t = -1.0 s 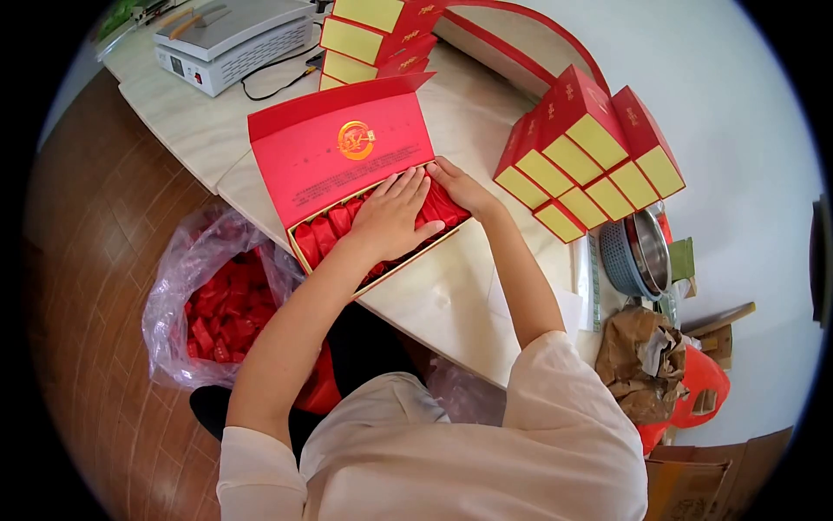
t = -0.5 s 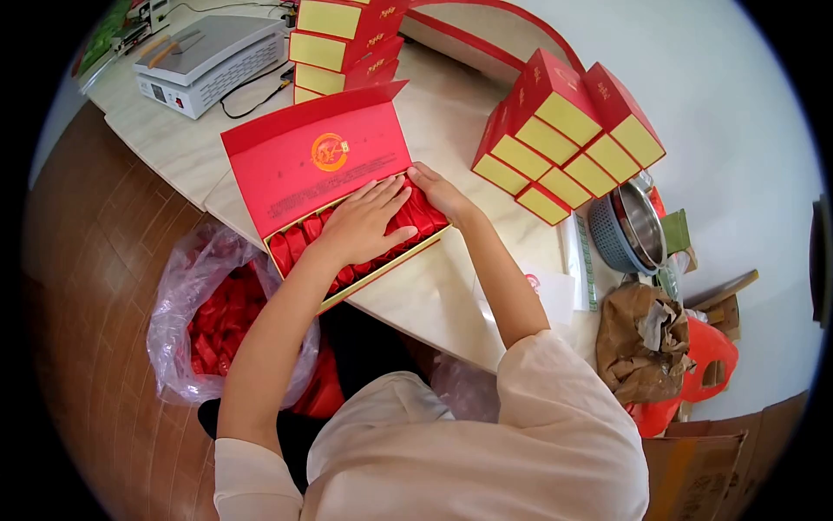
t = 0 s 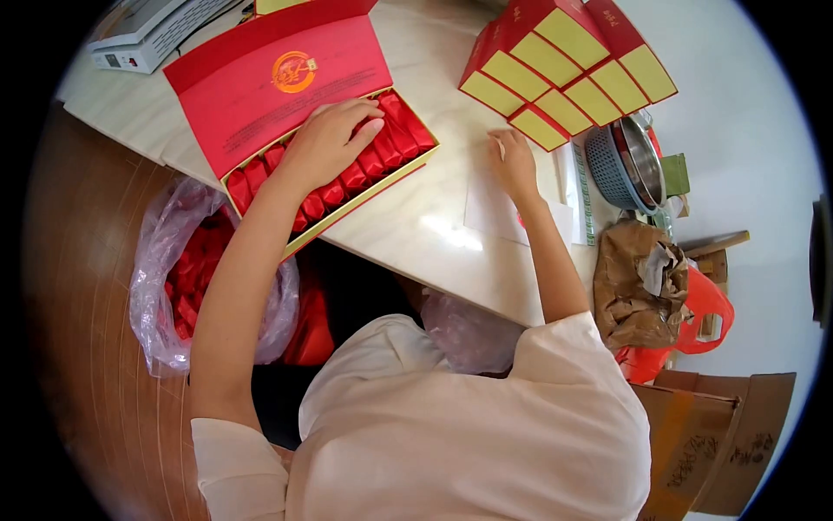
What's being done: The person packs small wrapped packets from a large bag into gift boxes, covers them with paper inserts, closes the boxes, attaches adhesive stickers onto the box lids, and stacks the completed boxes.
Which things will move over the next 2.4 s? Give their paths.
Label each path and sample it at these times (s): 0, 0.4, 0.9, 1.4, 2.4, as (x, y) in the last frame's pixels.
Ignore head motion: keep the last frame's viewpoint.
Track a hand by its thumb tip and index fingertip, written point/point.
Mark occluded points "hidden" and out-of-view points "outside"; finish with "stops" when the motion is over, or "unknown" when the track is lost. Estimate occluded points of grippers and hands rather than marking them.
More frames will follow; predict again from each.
white paper insert sheet: (502, 212) (509, 205) (513, 207) (520, 201) (523, 186)
left hand: (378, 126)/(375, 113) (374, 127)/(372, 118) (376, 129)/(371, 121) (471, 186)/(474, 160) (481, 178)/(480, 175)
right hand: (491, 139)/(490, 133) (510, 167)/(514, 176) (508, 167)/(512, 176) (504, 164)/(508, 177) (503, 163)/(503, 178)

